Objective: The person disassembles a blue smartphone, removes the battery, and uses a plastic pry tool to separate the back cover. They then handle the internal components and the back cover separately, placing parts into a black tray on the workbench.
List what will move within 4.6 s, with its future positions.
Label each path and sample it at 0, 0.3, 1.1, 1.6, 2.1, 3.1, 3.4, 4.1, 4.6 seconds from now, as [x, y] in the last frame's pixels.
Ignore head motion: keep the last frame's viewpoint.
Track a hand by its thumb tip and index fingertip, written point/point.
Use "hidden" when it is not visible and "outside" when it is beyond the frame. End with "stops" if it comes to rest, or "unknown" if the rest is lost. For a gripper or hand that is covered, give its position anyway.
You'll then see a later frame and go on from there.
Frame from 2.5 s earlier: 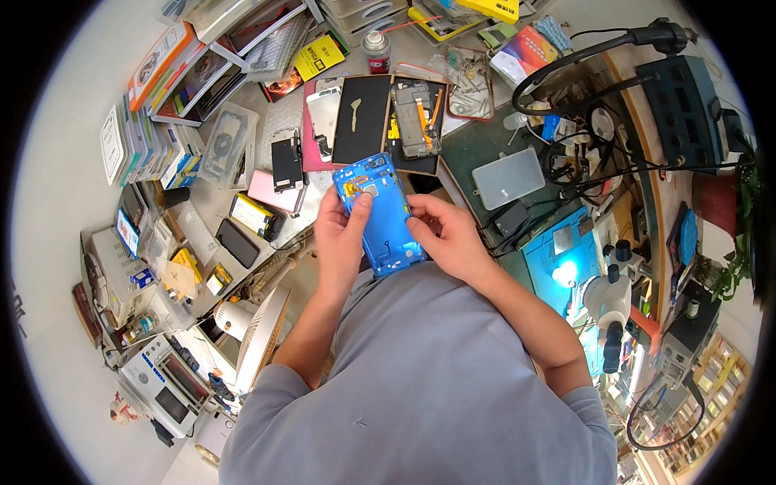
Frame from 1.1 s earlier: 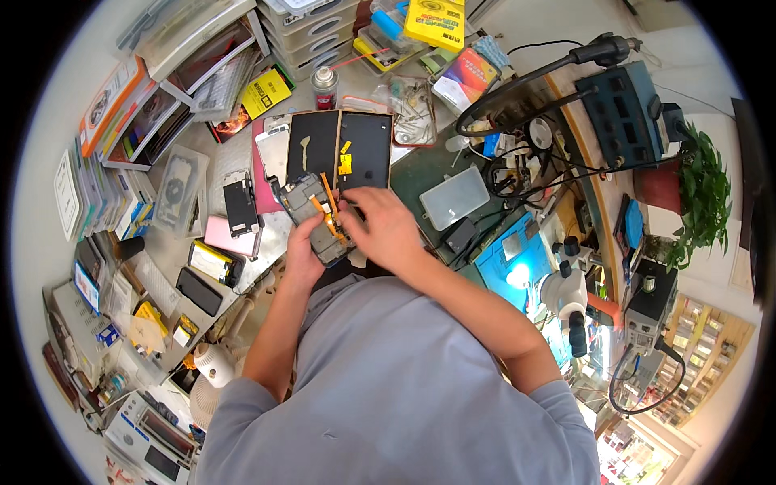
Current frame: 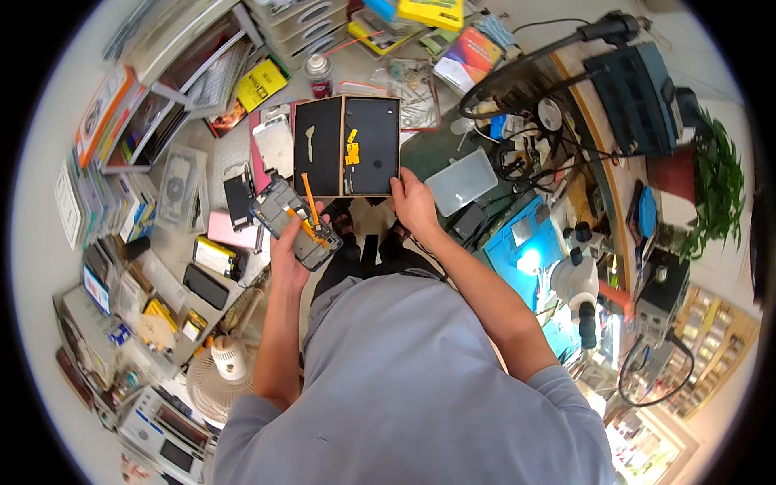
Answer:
phone frame with orange flex cables: [297, 222] [319, 204] [499, 335] [537, 332] [539, 334] stops
black two-compartment tray: [346, 145] [399, 197] [498, 376] [527, 382] [545, 374] [539, 387] stops
left hand: [296, 217]/[301, 201] [317, 203]/[321, 182] [496, 326]/[497, 316] [534, 324]/[547, 313] [556, 349]/[560, 340] [542, 357]/[539, 355] [539, 360]/[536, 360] [541, 364]/[543, 362] [545, 363]/[545, 360]
right hand: [393, 182]/[397, 175] [438, 239]/[441, 230] [487, 401]/[489, 396] [521, 405]/[521, 400] [545, 389]/[545, 383] [547, 398]/[552, 390] [546, 399]/[554, 391] [548, 396]/[554, 387] [547, 392]/[553, 383]

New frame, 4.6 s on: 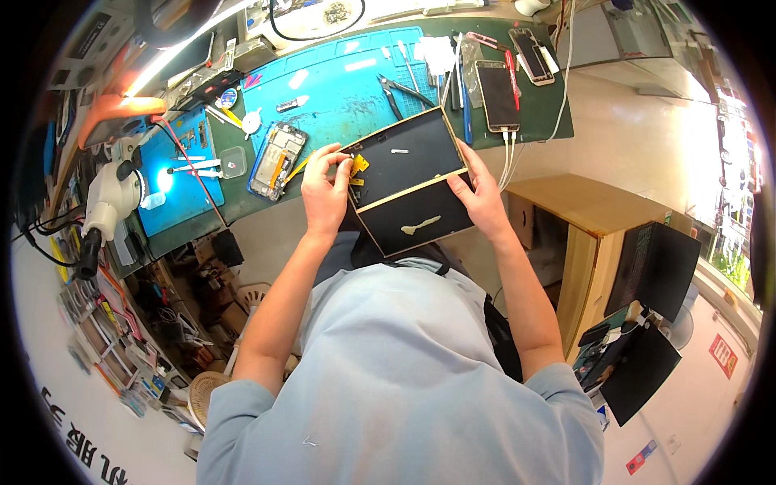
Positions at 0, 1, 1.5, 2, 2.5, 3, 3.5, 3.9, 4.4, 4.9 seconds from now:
left hand: [347, 160]/[344, 155] [335, 157]/[335, 147] [337, 157]/[336, 146] [332, 158]/[329, 144] [352, 164]/[351, 149] [358, 161]/[354, 155] [357, 163]/[354, 155] [361, 162]/[355, 157] [370, 161]/[363, 159] [366, 153]/[359, 150]

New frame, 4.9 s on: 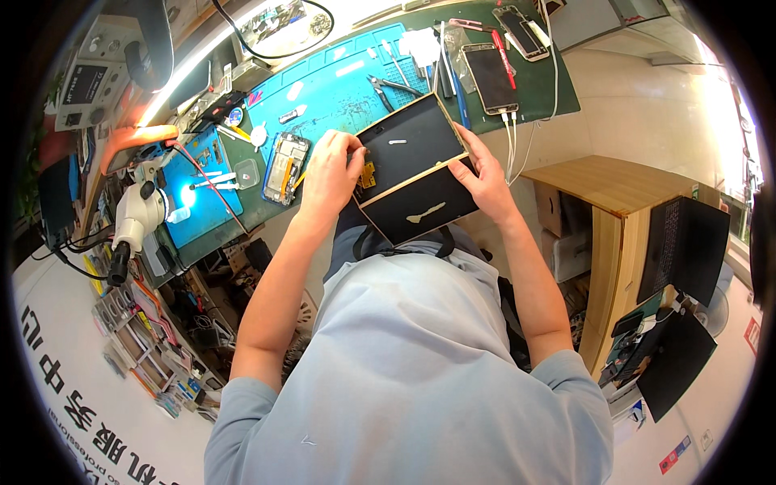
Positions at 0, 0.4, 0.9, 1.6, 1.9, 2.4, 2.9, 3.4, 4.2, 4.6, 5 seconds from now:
black two-compartment tray: [410, 170] [415, 167] [429, 164] [437, 161] [438, 160] [439, 163] [435, 163] [424, 175] [428, 181] [422, 176] [432, 157]
tiny phone component: hidden [351, 139] [339, 126] [361, 119] [365, 122] [367, 145] [316, 118] hidden hidden hidden hidden
left hand: [362, 152]/[355, 149] [348, 141]/[352, 138] [334, 130]/[340, 126] [351, 126]/[355, 119] [355, 128]/[358, 119] [361, 149]/[363, 139] [312, 121]/[310, 115] [290, 64]/[292, 60] [228, 53]/[222, 56] [232, 53]/[237, 53] [324, 207]/[327, 192]
right hand: [451, 162]/[455, 126] [458, 160]/[462, 126] [475, 160]/[480, 127] [483, 161]/[491, 131] [486, 160]/[494, 129] [484, 159]/[493, 128] [483, 162]/[490, 132] [475, 173]/[481, 146] [476, 179]/[483, 154] [473, 177]/[480, 149] [470, 146]/[475, 114]

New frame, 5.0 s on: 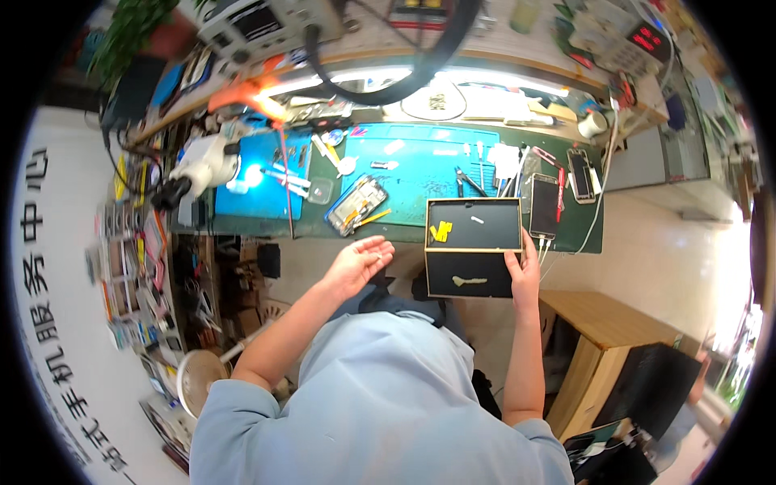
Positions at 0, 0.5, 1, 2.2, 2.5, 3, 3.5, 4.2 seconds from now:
black two-compartment tray: [473, 247] [463, 201] [478, 197] [458, 198] [458, 198] [458, 198] hidden hidden
tiny phone component: hidden hidden [323, 252] [272, 257] [256, 257] [235, 247] [190, 252] [186, 241]
left hand: [376, 249]/[382, 238] [340, 262]/[347, 259] [317, 258]/[324, 251] [268, 261]/[277, 253] [256, 261]/[262, 253] [235, 249]/[240, 243] [189, 256]/[193, 251] [121, 303]/[125, 298]
right hand: [507, 250]/[519, 227] [487, 211]/[501, 203] [502, 207]/[515, 208] [272, 261]/[275, 256] [254, 260]/[257, 256] [231, 250]/[234, 246] [190, 252]/[192, 249] [185, 241]/[187, 238]

